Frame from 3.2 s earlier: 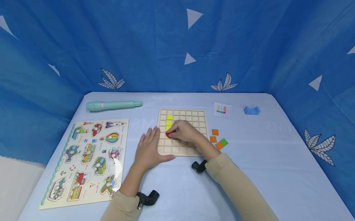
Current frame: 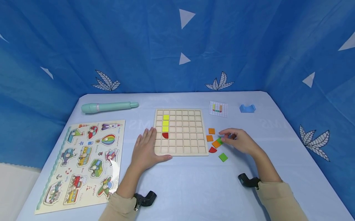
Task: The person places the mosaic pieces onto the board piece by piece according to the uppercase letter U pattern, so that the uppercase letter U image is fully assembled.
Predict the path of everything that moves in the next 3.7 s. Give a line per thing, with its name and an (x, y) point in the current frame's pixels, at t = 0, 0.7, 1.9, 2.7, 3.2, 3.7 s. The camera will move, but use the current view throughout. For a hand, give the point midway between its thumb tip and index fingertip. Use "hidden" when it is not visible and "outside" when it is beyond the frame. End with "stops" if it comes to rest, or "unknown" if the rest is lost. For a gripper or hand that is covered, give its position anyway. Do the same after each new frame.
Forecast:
green square tile: (220, 141) (220, 141) (223, 141) (209, 132) (191, 130) (177, 133)
right hand: (221, 138) (221, 141) (224, 142) (208, 133) (190, 129) (175, 132)

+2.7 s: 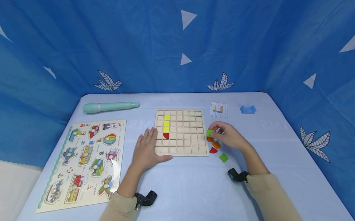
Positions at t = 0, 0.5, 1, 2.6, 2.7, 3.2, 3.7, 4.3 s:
green square tile: (210, 133) (192, 130) (177, 133) (173, 135) stops
right hand: (209, 133) (190, 130) (176, 132) (171, 137) (171, 137) (172, 137) (179, 136) (199, 140)

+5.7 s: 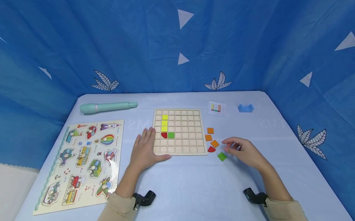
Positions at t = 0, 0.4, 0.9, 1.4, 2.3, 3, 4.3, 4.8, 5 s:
green square tile: (222, 157) (222, 157) (222, 157) (222, 157) (224, 156) (210, 139) (178, 135) stops
right hand: (224, 149) (223, 151) (223, 154) (223, 157) (224, 157) (210, 140) (177, 135) stops

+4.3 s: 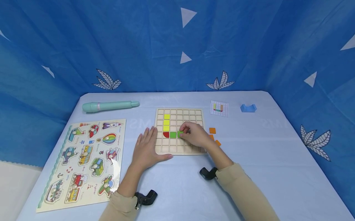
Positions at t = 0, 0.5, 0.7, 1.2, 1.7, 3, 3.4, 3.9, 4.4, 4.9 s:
right hand: (179, 134) (179, 135) (179, 136) (182, 134) (196, 137) (213, 145) (213, 148) (213, 152) stops

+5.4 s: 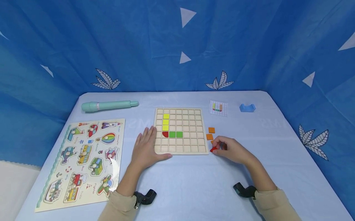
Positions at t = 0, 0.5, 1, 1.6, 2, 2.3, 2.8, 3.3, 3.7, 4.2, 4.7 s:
red quarter-circle tile: (214, 149) (207, 140) (195, 136) (185, 134) stops
right hand: (213, 152) (207, 142) (194, 136) (183, 134) (184, 134) (184, 134) (184, 134) (184, 134) (187, 133) (199, 134) (212, 137)

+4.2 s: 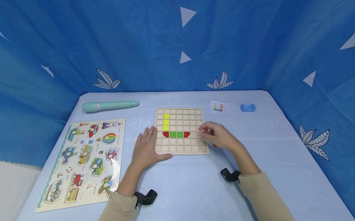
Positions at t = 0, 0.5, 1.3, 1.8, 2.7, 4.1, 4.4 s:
orange square tile: hidden (215, 143) (215, 143) (215, 143) (215, 143) (215, 137) (210, 131)
right hand: (200, 134) (212, 136) (216, 138) (217, 140) (216, 144) (215, 138) (209, 131)

